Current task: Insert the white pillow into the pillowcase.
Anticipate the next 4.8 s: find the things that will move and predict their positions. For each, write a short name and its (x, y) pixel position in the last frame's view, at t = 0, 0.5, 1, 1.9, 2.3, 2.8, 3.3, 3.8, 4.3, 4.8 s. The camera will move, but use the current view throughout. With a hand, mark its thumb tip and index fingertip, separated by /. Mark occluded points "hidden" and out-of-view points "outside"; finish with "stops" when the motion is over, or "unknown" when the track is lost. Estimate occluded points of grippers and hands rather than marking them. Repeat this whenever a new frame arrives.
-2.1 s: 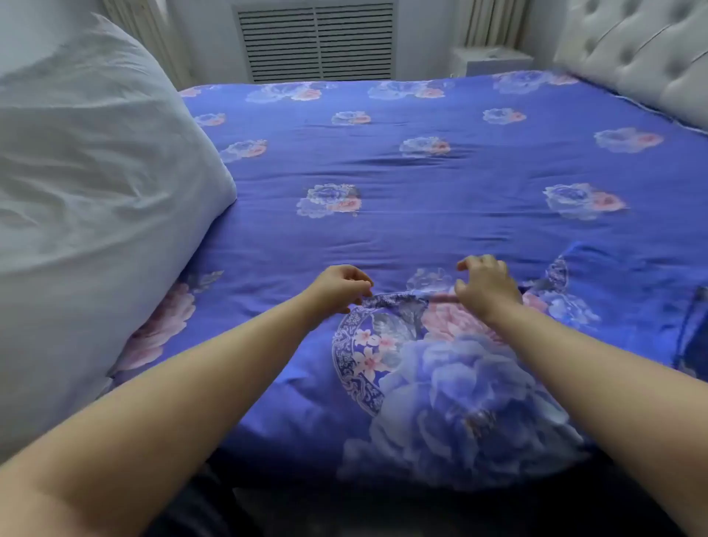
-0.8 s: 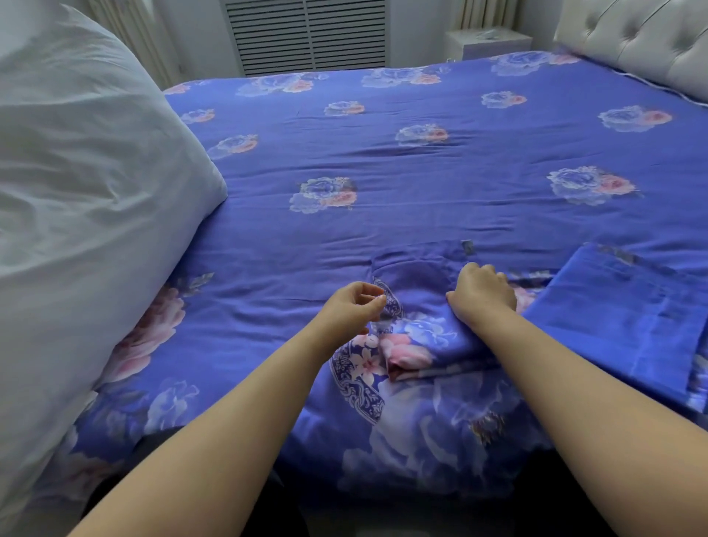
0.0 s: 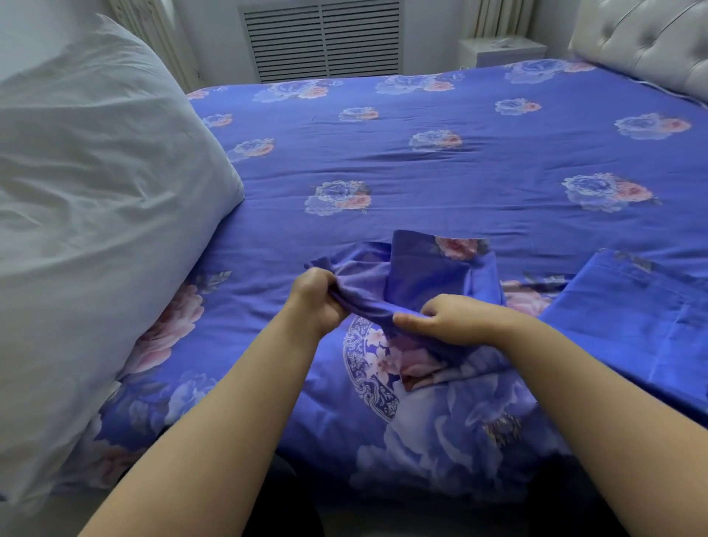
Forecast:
purple floral pillowcase: (420, 293) (398, 327) (371, 283) (374, 321) (375, 326) (337, 321) (346, 303) (317, 336) (349, 374) (369, 350)
left hand: (337, 285)/(351, 271) (356, 266)/(359, 278) (199, 254)/(195, 241) (317, 323)/(293, 315) (276, 249)/(274, 235) (237, 254)/(194, 232) (358, 342)/(384, 286) (181, 252)/(212, 245) (353, 328)/(339, 315) (320, 283)/(309, 296)
right hand: (393, 310)/(427, 334) (415, 297)/(425, 301) (533, 214)/(533, 228) (436, 327)/(466, 315) (402, 321)/(432, 328) (498, 238)/(518, 197) (419, 328)/(418, 277) (419, 279)/(398, 270) (435, 310)/(472, 302) (485, 304)/(479, 287)

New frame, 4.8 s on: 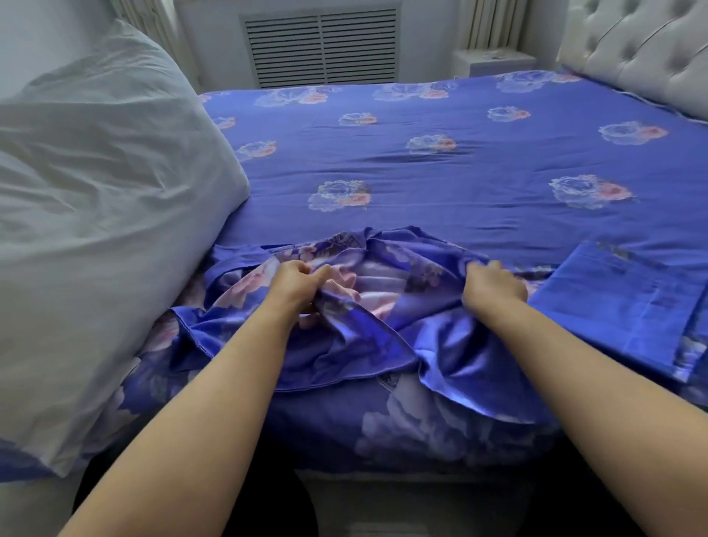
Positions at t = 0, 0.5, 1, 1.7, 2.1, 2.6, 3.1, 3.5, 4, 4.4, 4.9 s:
white pillow: (102, 221) (102, 221) (102, 221) outside outside (448, 238) (432, 237) (468, 191) (560, 279) (580, 296) (520, 269)
purple floral pillowcase: (376, 316) (357, 288) (359, 318) (384, 344) stops
left hand: (328, 267)/(317, 279) (288, 191)/(292, 188) (258, 249)/(239, 224) (82, 266)/(93, 260) (103, 149)/(109, 153) (340, 260)/(325, 212) (311, 231)/(310, 203) (370, 214)/(347, 129) (382, 285)/(392, 258) (389, 280)/(396, 265) (393, 277)/(405, 185)
right hand: (478, 287)/(472, 273) (342, 317)/(345, 292) (322, 289)/(337, 250) (232, 291)/(239, 237) (250, 248)/(264, 164) (355, 266)/(363, 203) (359, 277)/(352, 208) (404, 165)/(415, 162) (429, 277)/(428, 257) (419, 303)/(401, 276) (422, 273)/(418, 257)

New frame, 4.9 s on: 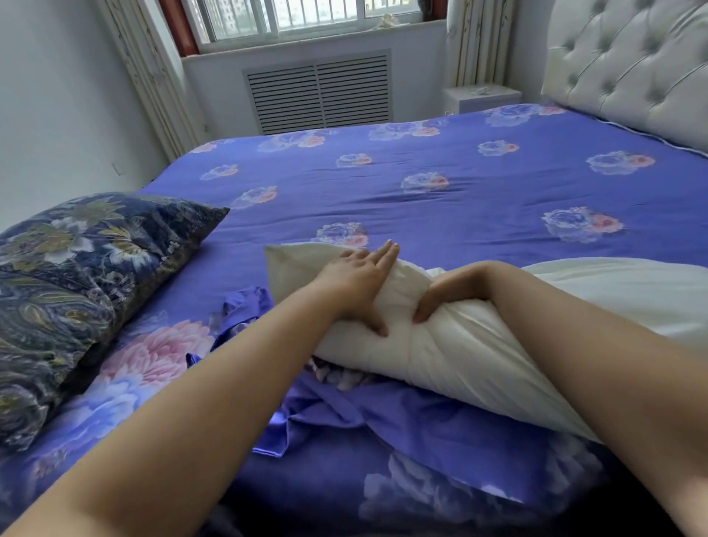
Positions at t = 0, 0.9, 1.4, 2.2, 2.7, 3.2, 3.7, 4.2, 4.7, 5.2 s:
white pillow: (503, 338) (503, 341) (514, 370) (528, 367) (580, 382) (574, 387) (564, 373) (560, 369) (562, 377) (546, 379)
purple floral pillowcase: (387, 404) (387, 404) (387, 404) (303, 401) (276, 393) (248, 419) (229, 397) (269, 361) (274, 322) (252, 379)
left hand: (387, 332)/(395, 240) (399, 317)/(382, 303) (275, 266)/(277, 264) (294, 309)/(291, 328) (264, 302)/(266, 306) (244, 284)/(243, 292) (285, 249)/(288, 256) (338, 245)/(322, 255) (351, 260)/(353, 258) (280, 256)/(282, 250)
right hand: (415, 327)/(412, 307) (385, 343)/(391, 268) (389, 314)/(389, 291) (383, 304)/(392, 281) (375, 342)/(346, 304) (378, 392)/(350, 363) (340, 370)/(329, 290) (331, 362)/(298, 313) (306, 386)/(289, 357) (331, 373)/(277, 337)

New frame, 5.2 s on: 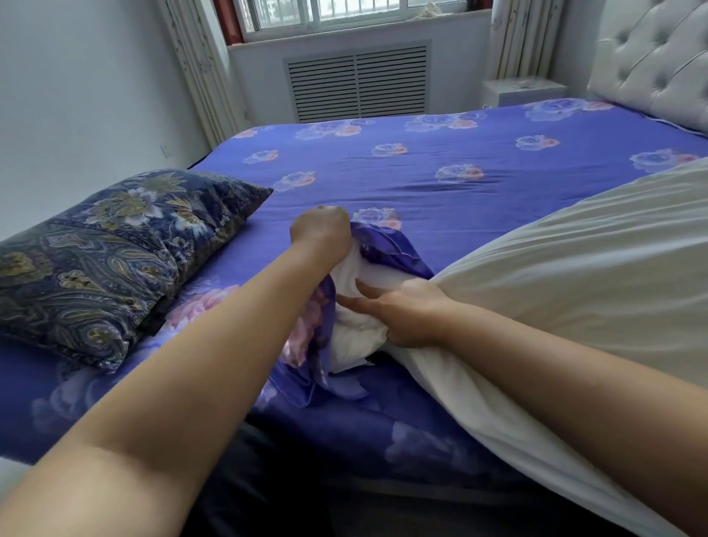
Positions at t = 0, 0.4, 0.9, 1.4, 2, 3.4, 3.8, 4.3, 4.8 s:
white pillow: (564, 321) (575, 317) (558, 331) (555, 341) (492, 360) (490, 379) (497, 368) (509, 345) (504, 346)
purple floral pillowcase: (315, 316) (362, 289) (341, 292) (329, 283) (308, 246) (323, 247) (324, 248) (314, 258) (316, 269)
left hand: (333, 224)/(334, 220) (407, 219)/(404, 225) (353, 245)/(348, 238) (311, 259)/(319, 252) (301, 272)/(303, 262) (322, 276)/(307, 277) (316, 243)/(319, 237) (319, 242)/(327, 242) (327, 262)/(326, 256)
right hand: (372, 327)/(328, 292) (370, 314)/(364, 302) (379, 301)/(370, 242) (406, 269)/(387, 211) (395, 236)/(396, 228) (386, 239)/(399, 203) (360, 254)/(384, 193) (351, 265)/(374, 207) (347, 271)/(377, 210)

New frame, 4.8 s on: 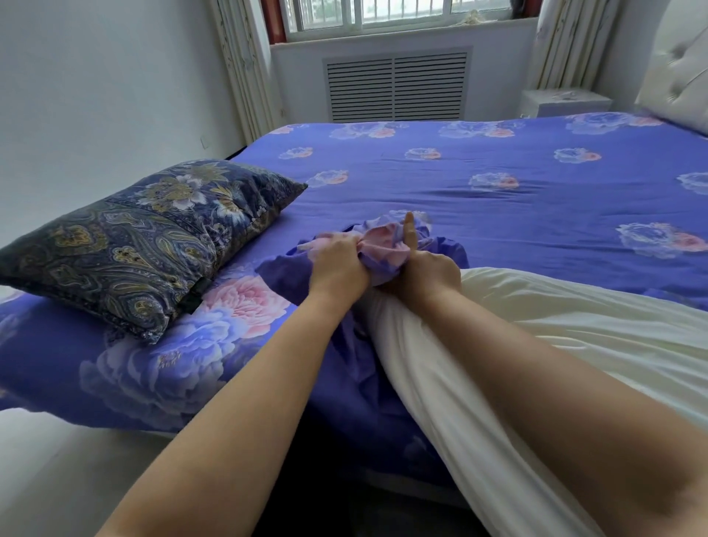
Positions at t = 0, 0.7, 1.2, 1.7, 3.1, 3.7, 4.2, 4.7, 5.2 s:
white pillow: (537, 354) (505, 380) (523, 392) (508, 392) (514, 398) (521, 329) (508, 345) (516, 348) (523, 337)
purple floral pillowcase: (360, 260) (346, 263) (346, 256) (333, 260) (355, 291) (344, 311) (356, 323) (374, 307) (385, 301)
left hand: (366, 256)/(364, 250) (384, 294)/(368, 278) (388, 250)/(394, 243) (374, 232)/(379, 221) (354, 223)/(339, 251) (317, 263)/(323, 267) (304, 252)/(313, 259) (297, 245)/(301, 260) (332, 258)/(308, 263)
right hand: (382, 267)/(416, 210) (431, 233)/(417, 233) (408, 254)/(419, 252) (400, 248)/(407, 225) (425, 259)/(437, 248) (418, 207)/(438, 201) (420, 218)/(433, 233) (520, 203)/(516, 201) (505, 225)/(504, 231)

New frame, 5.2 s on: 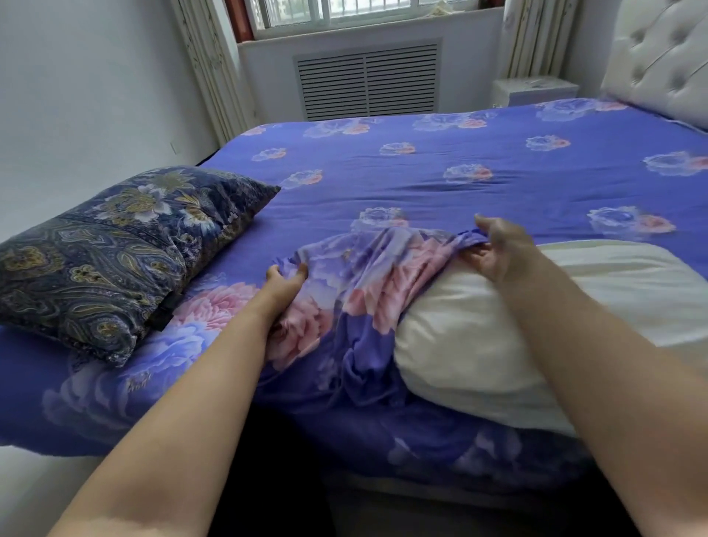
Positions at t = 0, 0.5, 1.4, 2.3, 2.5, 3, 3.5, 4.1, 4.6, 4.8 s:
white pillow: (498, 332) (514, 340) (511, 319) (521, 325) (514, 322) (526, 327) (525, 331) (468, 244) (494, 252) (509, 255)
purple floral pillowcase: (360, 304) (349, 312) (368, 316) (388, 316) (390, 314) (404, 315) (394, 307) (361, 230) (396, 279) (395, 286)
left hand: (303, 264)/(280, 270) (305, 304)/(302, 326) (265, 288)/(262, 289) (354, 259)/(349, 249) (397, 266)/(393, 251) (405, 299)/(381, 282) (356, 314)/(364, 302) (320, 207)/(324, 194) (411, 316)/(397, 292) (395, 295)/(381, 271)
right hand: (474, 220)/(473, 226) (386, 287)/(381, 306) (440, 352)/(463, 358) (457, 234)/(482, 256) (441, 234)/(452, 249) (530, 228)/(549, 232) (473, 283)/(486, 306) (428, 303)/(442, 298) (542, 274)/(545, 259) (410, 289)/(422, 263)

